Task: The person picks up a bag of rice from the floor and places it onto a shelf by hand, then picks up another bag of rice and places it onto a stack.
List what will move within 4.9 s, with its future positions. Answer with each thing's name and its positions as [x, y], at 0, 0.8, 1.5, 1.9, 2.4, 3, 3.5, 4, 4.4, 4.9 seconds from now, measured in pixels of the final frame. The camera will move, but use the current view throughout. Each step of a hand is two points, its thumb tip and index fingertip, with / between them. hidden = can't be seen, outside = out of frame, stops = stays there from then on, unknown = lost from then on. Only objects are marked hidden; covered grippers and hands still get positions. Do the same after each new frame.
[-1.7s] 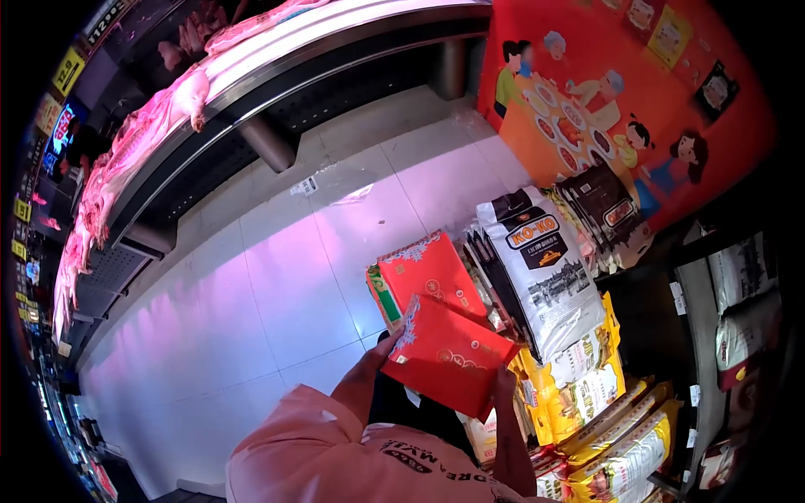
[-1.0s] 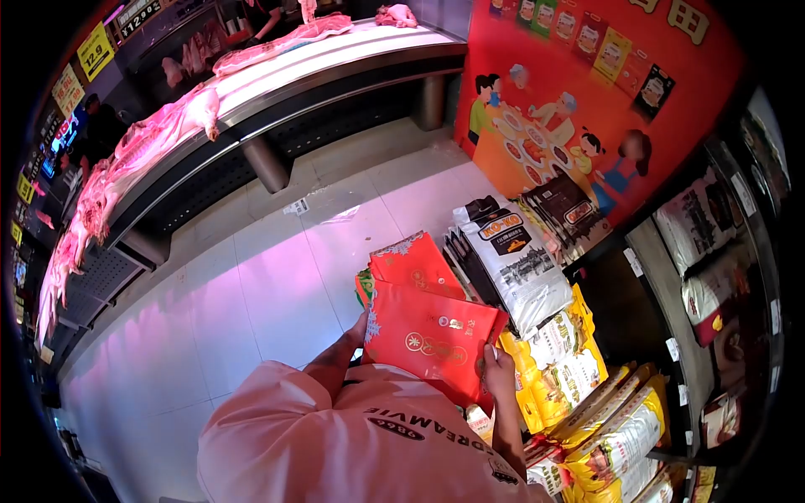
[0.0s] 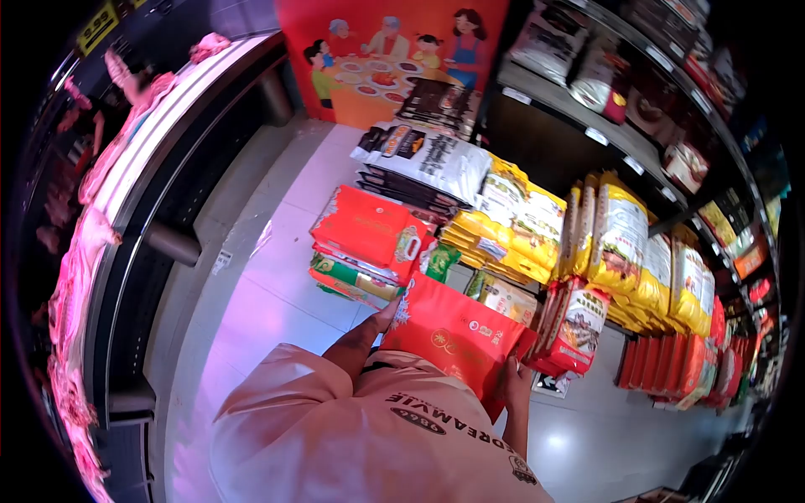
red rice bag with gold lettering: [455, 342] [566, 427] [611, 430] [636, 421] [650, 446] [662, 459] [678, 450] [690, 452] [692, 456] [701, 452]
left hand: [401, 294]/[415, 306] [566, 364]/[560, 376] [614, 380]/[605, 391] [634, 373]/[624, 385] [657, 402]/[651, 411] [673, 429]/[665, 437] [682, 426]/[675, 428] [696, 430]/[691, 429] [699, 436]/[694, 437] [706, 436]/[701, 438]
right hand: [511, 359]/[504, 372] [588, 463]/[576, 466] [621, 462]/[615, 467] [645, 453]/[643, 455] [651, 476]/[650, 477] [660, 480]/[657, 483] [678, 469]/[675, 471] [690, 469]/[686, 472] [689, 472]/[686, 475] [699, 466]/[697, 468]

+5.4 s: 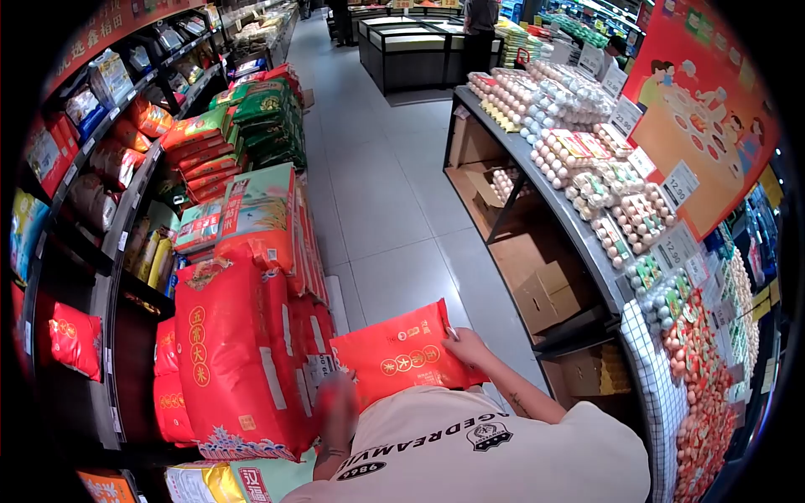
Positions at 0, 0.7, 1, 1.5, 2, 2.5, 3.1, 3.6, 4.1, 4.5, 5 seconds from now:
red rice bag with gold lettering: [402, 357] [410, 260] [403, 216] [370, 179] [348, 133] [361, 116] [337, 99] [321, 96] [328, 80] [327, 75] [316, 67]
left hand: [353, 372]/[363, 370] [363, 269]/[369, 275] [361, 217]/[367, 227] [335, 189]/[343, 197] [319, 143]/[330, 150] [333, 120]/[339, 128] [316, 109]/[323, 116] [301, 106]/[307, 112] [308, 86]/[312, 92] [309, 77]/[314, 83] [301, 73]/[305, 79]
right hand: [445, 341]/[455, 345] [448, 244]/[453, 247] [435, 208]/[440, 213] [396, 164]/[404, 171] [368, 121]/[374, 125] [381, 107]/[385, 110] [351, 85]/[355, 89] [337, 83]/[341, 84] [343, 71]/[347, 72] [343, 68]/[346, 70] [329, 57]/[332, 58]

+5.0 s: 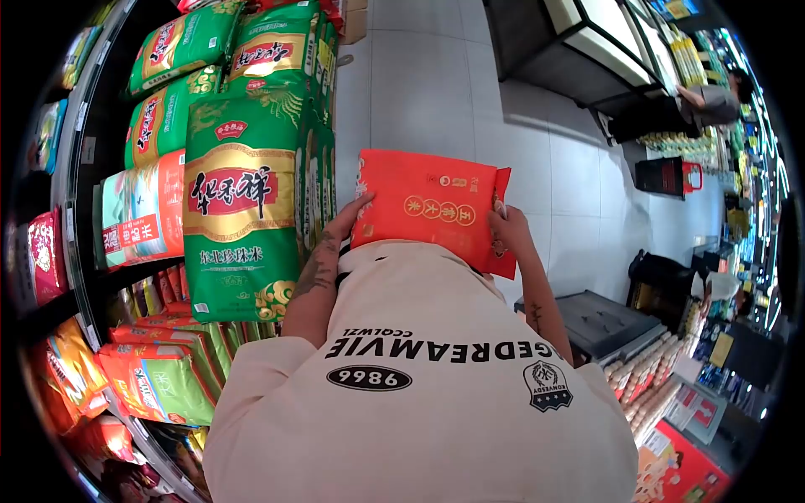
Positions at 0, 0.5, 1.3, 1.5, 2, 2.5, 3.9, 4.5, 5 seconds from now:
red rice bag with gold lettering: [431, 209] [403, 106] [413, 2] outside outside outside outside stops
left hand: [370, 193]/[380, 199] [349, 104]/[355, 112] outside outside outside outside outside outside outside
right hand: [492, 212]/[496, 222] [464, 75]/[470, 82] outside outside outside outside outside outside outside

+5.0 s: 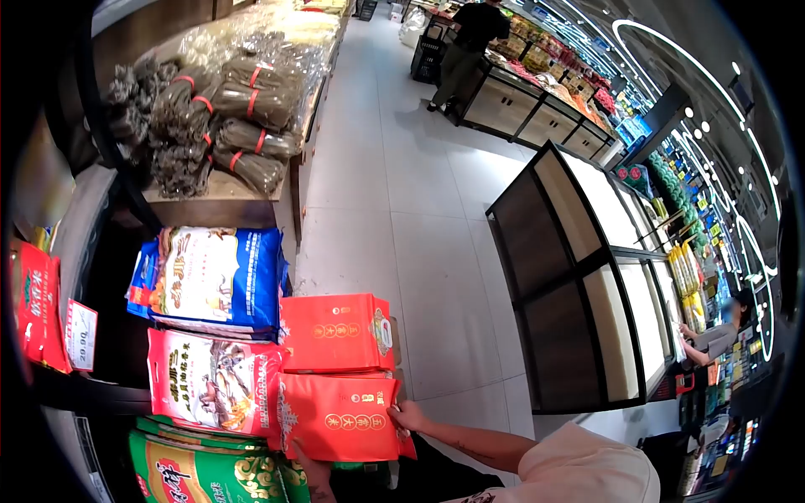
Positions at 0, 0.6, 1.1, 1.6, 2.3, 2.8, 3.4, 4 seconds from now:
red rice bag with gold lettering: [345, 417] [344, 415] [364, 421] [344, 429] stops
left hand: [291, 443]/[308, 431] [344, 457]/[333, 457] [437, 465]/[422, 461] outside outside outside outside outside
right hand: [387, 407]/[397, 415] [464, 388]/[468, 394] [492, 417]/[495, 423] [508, 501]/[510, 496] outside outside outside outside

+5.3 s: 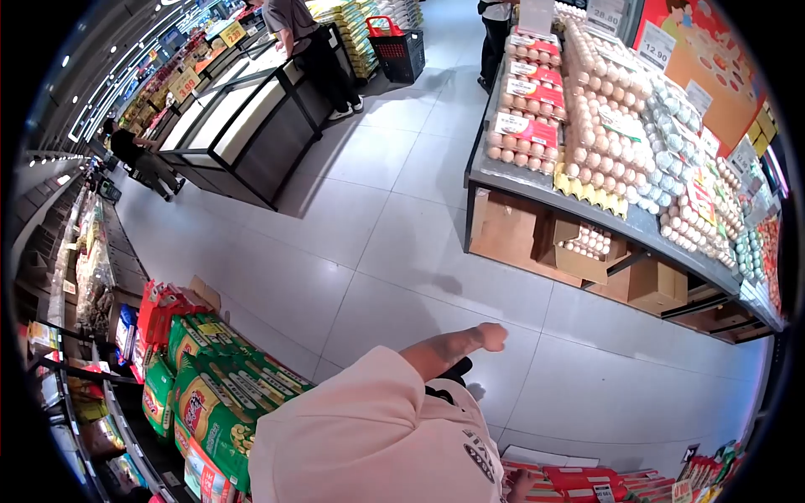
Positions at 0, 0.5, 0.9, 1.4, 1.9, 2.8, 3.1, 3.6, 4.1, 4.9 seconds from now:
left hand: [498, 346]/[495, 342] [503, 381]/[494, 377] [560, 395]/[555, 392] [650, 396]/[647, 389] [700, 429]/[699, 424] [713, 420]/[711, 417] [739, 412]/[737, 409] [726, 405]/[724, 400] unknown
right hand: [523, 468]/[516, 471] [586, 458]/[581, 462] [630, 469]/[626, 472] outside outside [683, 502]/outside [684, 501]/outside unknown

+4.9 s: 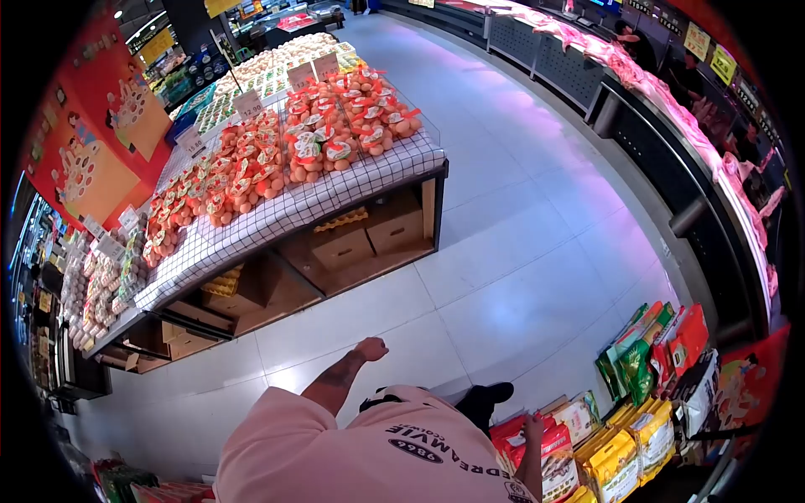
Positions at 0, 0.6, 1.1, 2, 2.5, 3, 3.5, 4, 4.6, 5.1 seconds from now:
left hand: [386, 352]/[382, 351] [497, 350]/[492, 349] [587, 324]/[583, 315] [578, 502]/[574, 502] [586, 485]/[586, 482] [577, 462]/[579, 458] [561, 489]/[562, 486] outside outside outside
right hand: [527, 416]/[524, 420] [607, 386]/[605, 391] [564, 482]/[556, 485] [516, 411]/[516, 402] outside [515, 418]/[510, 408] [471, 449]/[466, 442] [358, 488]/[356, 480] [396, 469]/[396, 460] outside

